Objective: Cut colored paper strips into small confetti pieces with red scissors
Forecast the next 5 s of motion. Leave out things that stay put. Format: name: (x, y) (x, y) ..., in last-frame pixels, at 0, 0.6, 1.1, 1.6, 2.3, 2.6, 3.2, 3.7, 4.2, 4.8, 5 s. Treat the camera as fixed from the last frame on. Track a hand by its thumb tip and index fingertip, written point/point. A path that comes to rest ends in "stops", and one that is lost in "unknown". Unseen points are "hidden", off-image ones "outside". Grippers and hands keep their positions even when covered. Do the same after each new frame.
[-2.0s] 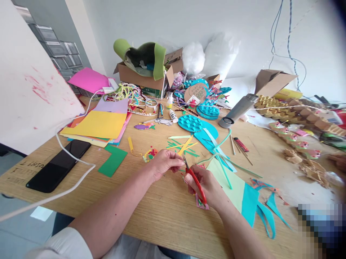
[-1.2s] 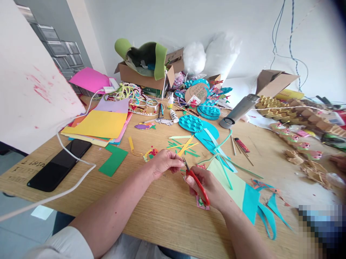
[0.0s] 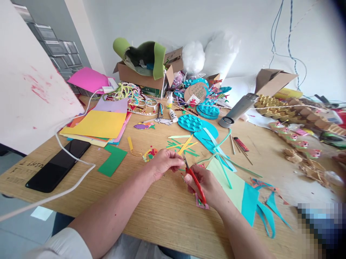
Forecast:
red-handled scissors: (194, 179) (194, 179) (194, 178) (194, 179) (201, 173) (201, 173) (205, 169) (196, 179) stops
left hand: (186, 163)/(183, 164) (186, 164)/(183, 163) (187, 163)/(183, 163) (184, 163)/(181, 163) (188, 176)/(185, 176) (190, 175)/(186, 176) (192, 166)/(188, 167) (189, 162)/(185, 164) stops
right hand: (181, 178)/(190, 183) (180, 177)/(192, 182) (181, 177)/(191, 182) (180, 178)/(192, 183) (185, 173)/(193, 170) (185, 173)/(194, 169) (190, 165)/(194, 167) (183, 172)/(189, 180) (183, 173)/(191, 182) stops

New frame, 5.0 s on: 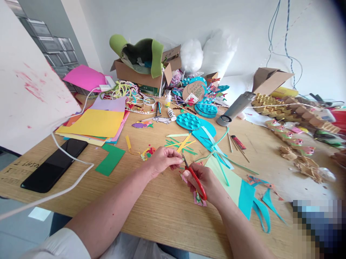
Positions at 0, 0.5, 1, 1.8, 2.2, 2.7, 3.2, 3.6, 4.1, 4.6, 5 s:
red-handled scissors: (194, 177) (194, 179) (193, 178) (213, 165) (212, 166) (211, 166) (212, 165) (211, 165) (192, 183) (206, 173) (210, 172)
left hand: (185, 161)/(182, 162) (184, 163)/(180, 163) (184, 162)/(181, 163) (152, 156)/(151, 159) (151, 152)/(148, 158) (147, 151)/(150, 152) (159, 157)/(170, 154) (163, 163)/(174, 169) (173, 192)/(179, 186) (188, 199)/(188, 174) (125, 145)/(135, 145)
right hand: (180, 173)/(189, 180) (179, 176)/(189, 182) (179, 174)/(189, 182) (202, 158)/(206, 171) (201, 157)/(203, 169) (200, 158)/(203, 171) (202, 156)/(205, 168) (198, 159)/(201, 166) (187, 174)/(185, 168) (196, 167)/(197, 160) (199, 167)/(200, 161)

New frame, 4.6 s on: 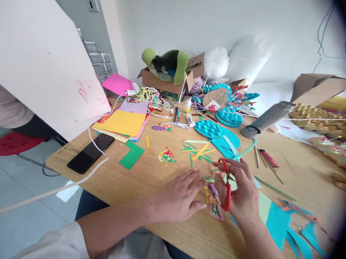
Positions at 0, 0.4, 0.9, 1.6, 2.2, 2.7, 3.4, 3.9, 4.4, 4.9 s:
red-handled scissors: (228, 183) (232, 183) (244, 178) (193, 164) (197, 158) (193, 162) (178, 168) (174, 171) stops
wide yellow paper strip: (148, 142) (151, 139) (155, 134) (157, 134) (175, 135) (178, 144) (160, 138) (158, 137) (160, 138) (161, 143)
left hand: (205, 207)/(206, 182) (146, 145)/(154, 146) (157, 139)/(156, 138) (162, 139)/(161, 140) (170, 156)/(180, 144) (172, 151)/(177, 144) (167, 144)/(164, 146) (165, 142)/(163, 145) (167, 145)/(164, 148) (170, 150)/(168, 153)
right hand: (216, 176)/(218, 168) (219, 176)/(221, 170) (228, 167)/(235, 167) (186, 157)/(190, 154) (192, 150)/(186, 151) (180, 153)/(188, 155) (166, 162)/(175, 172) (160, 167)/(171, 177) (162, 164)/(171, 176) (161, 164)/(170, 175)

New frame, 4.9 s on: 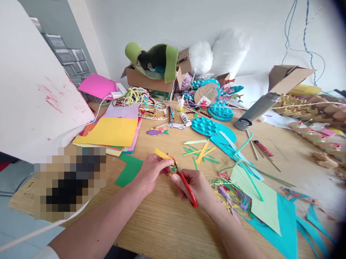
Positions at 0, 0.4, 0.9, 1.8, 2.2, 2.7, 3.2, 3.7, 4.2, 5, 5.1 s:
red-handled scissors: (185, 182) (185, 180) (185, 180) (182, 164) stops
wide yellow paper strip: (164, 155) (164, 157) (165, 159) (164, 145) (164, 148) (165, 148) (164, 149) (164, 148) (164, 147) stops
left hand: (176, 161)/(173, 164) (176, 162)/(175, 164) (178, 163)/(177, 165) (175, 148)/(174, 152) (176, 150)/(175, 154) (176, 151)/(174, 154) (176, 152)/(175, 153) (177, 153)/(177, 154) (176, 152)/(175, 154) stops
right hand: (167, 179)/(179, 189) (169, 176)/(179, 189) (170, 174)/(177, 184) (168, 157)/(174, 169) (169, 160)/(178, 170) (169, 162)/(177, 172) stops

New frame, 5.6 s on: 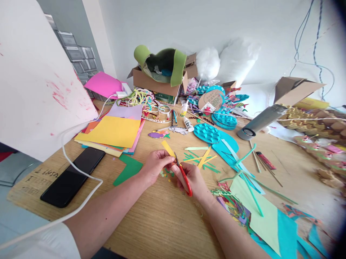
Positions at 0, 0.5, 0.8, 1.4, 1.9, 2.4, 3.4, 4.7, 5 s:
wide yellow paper strip: (168, 148) (169, 148) (169, 148) (171, 147) (173, 147) (173, 147) (175, 148) (180, 150) (180, 150)

